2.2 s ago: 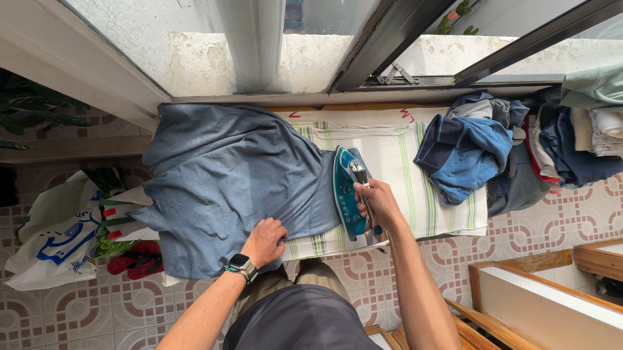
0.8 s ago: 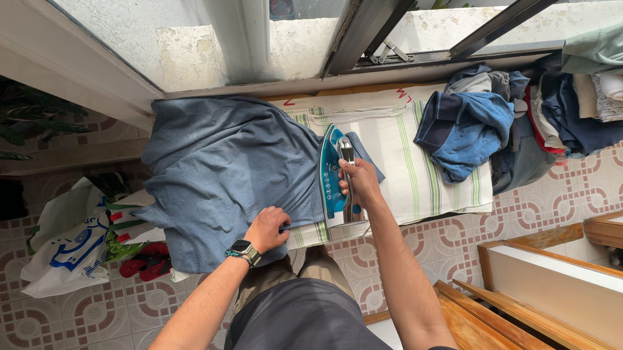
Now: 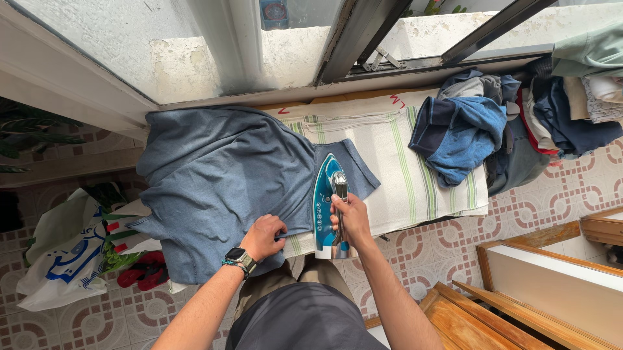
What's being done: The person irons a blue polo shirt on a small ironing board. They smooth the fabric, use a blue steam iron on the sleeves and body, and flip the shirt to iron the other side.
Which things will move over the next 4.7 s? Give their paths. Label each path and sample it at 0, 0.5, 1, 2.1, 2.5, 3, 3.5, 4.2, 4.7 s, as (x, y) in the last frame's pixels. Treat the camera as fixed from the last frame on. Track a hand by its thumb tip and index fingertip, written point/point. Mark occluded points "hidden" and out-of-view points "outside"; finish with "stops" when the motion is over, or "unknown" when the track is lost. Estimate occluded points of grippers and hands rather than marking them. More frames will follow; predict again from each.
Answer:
teal steam iron: (330, 206) (348, 186) (354, 209) (330, 190) (342, 183) (362, 216) (334, 179) (332, 194) (349, 191)
right hand: (334, 195)/(335, 201) (349, 175)/(352, 181) (358, 200)/(362, 207) (333, 176)/(335, 184) (341, 172)/(345, 177) (363, 208)/(366, 214) (335, 164)/(339, 170) (334, 184)/(335, 191) (350, 182)/(354, 189)

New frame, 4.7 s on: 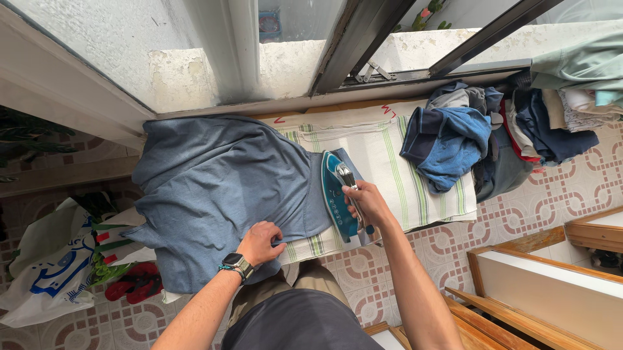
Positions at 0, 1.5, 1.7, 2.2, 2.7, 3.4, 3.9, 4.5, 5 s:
blue polo shirt: (226, 192) (243, 198) (245, 196) (175, 243) (158, 346) (257, 196) (270, 200) (289, 184) (273, 189)
teal steam iron: (344, 196) (413, 160) (413, 160) (413, 160) (413, 160) (413, 160) (413, 160) (413, 160) (413, 152)
left hand: (283, 244)/(277, 240) (288, 237)/(287, 232) (283, 238)/(283, 231) (94, 302)/(84, 302) unknown
right hand: (344, 188)/(348, 194) (400, 205)/(403, 198) (365, 208)/(362, 197) (302, 238)/(300, 231) (335, 295)/(341, 248) (334, 196)/(337, 200) (330, 201)/(329, 210) (379, 196)/(392, 197) (413, 167)/(422, 174)

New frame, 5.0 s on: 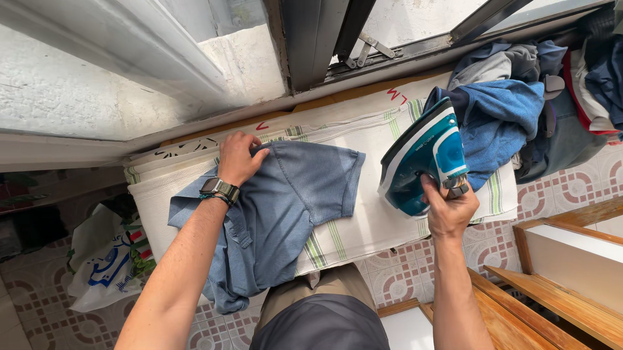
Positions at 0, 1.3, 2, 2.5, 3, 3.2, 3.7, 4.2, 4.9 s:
blue polo shirt: (265, 212) (254, 222) (257, 222) (259, 222) (259, 226) (256, 221) (271, 215) (261, 217) (250, 241)
teal steam iron: (424, 160) (324, 207) (304, 184) (319, 214) (314, 202) (302, 233) (323, 219) (330, 180) (350, 225)
left hand: (266, 151)/(257, 146) (255, 144)/(253, 144) (253, 151)/(251, 150) (251, 146)/(249, 147) (248, 148)/(245, 149) (247, 148)/(243, 147) (284, 126)/(284, 121) (251, 142)/(243, 140) (270, 174)/(266, 171)
right hand: (424, 181)/(435, 189) (324, 202)/(326, 207) (294, 178)/(301, 183) (316, 208)/(319, 213) (304, 195)/(307, 202) (297, 236)/(298, 240) (320, 211)/(319, 217) (334, 162)/(332, 169) (367, 229)/(357, 218)

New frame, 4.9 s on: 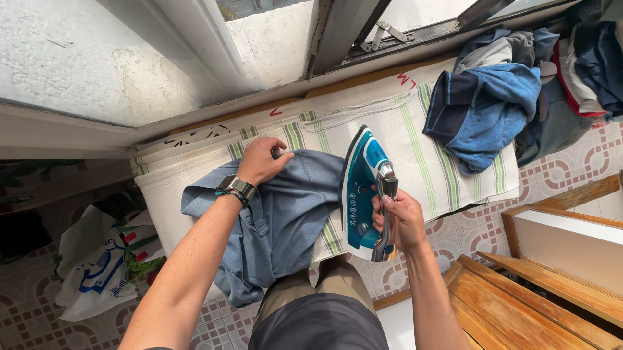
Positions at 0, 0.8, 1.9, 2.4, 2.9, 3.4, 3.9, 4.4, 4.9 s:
blue polo shirt: (271, 214) (276, 198) (271, 201) (266, 206) (261, 204) (268, 193) (286, 191) (283, 197) (276, 196)
teal steam iron: (369, 194) (391, 181) (348, 153) (333, 204) (307, 162) (317, 167) (348, 187) (370, 167) (407, 185)
left hand: (284, 150)/(279, 148) (257, 133)/(251, 135) (257, 130)/(252, 133) (254, 135)/(248, 135) (252, 130)/(247, 135) (249, 135)/(246, 134) (253, 135)/(252, 136) (247, 133)/(246, 132) (245, 131)/(244, 131)
right hand: (388, 196)/(376, 187) (404, 190)/(392, 179) (368, 142)/(357, 140) (334, 197)/(333, 200) (301, 157)/(307, 160) (294, 175)/(304, 182) (337, 177)/(336, 185) (370, 155)/(371, 163) (420, 173)/(412, 173)

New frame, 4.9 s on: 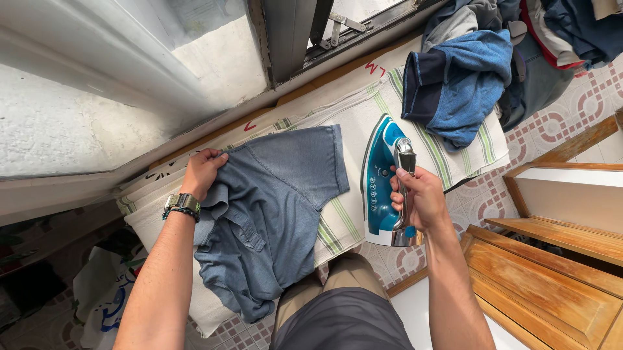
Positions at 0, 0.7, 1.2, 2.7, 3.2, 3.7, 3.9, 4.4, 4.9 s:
teal steam iron: (389, 182) (351, 176) (305, 168) (292, 176) (307, 180) (324, 161) (386, 146) (413, 123) (421, 121)
left hand: (226, 155)/(225, 155) (226, 158)/(225, 159) (224, 160)/(225, 162) (220, 157)/(224, 159) (220, 157)/(224, 159) (220, 154)/(221, 156) (214, 160)/(208, 155) (203, 274)/(201, 273) (210, 251)/(201, 253)
right hand: (400, 168)/(393, 170) (348, 163)/(349, 169) (297, 159)/(302, 167) (277, 173)/(285, 177) (299, 167)/(303, 174) (332, 168)/(331, 163) (396, 187)/(393, 166) (402, 156)/(415, 140) (366, 197)/(366, 190)

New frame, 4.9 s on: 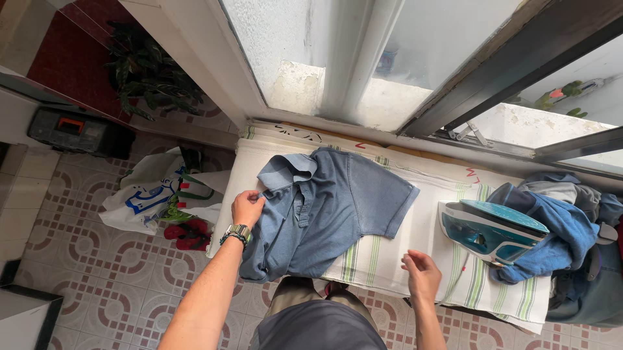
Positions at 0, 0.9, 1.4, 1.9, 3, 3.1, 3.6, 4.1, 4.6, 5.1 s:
blue polo shirt: (316, 209) (293, 213) outside outside (333, 209) (336, 206) (317, 218) (327, 216) (327, 208) (345, 201)
teal steam iron: (492, 231) (492, 231) (492, 231) (492, 231) (492, 231) (492, 231) (492, 231) (492, 231) (480, 234) (579, 344)
left hand: (263, 198)/(256, 194) (232, 197)/(230, 194) outside outside (256, 248)/(248, 246) (256, 245)/(250, 243) (225, 250)/(221, 248) (244, 221)/(238, 218) (318, 210)/(314, 206) (454, 213)/(465, 211)
right hand: (409, 253)/(412, 249) (352, 173)/(355, 168) outside outside (398, 288)/(408, 291) (399, 288)/(408, 291) (398, 300)/(399, 300) (406, 270)/(411, 272) (468, 251)/(486, 251) outside

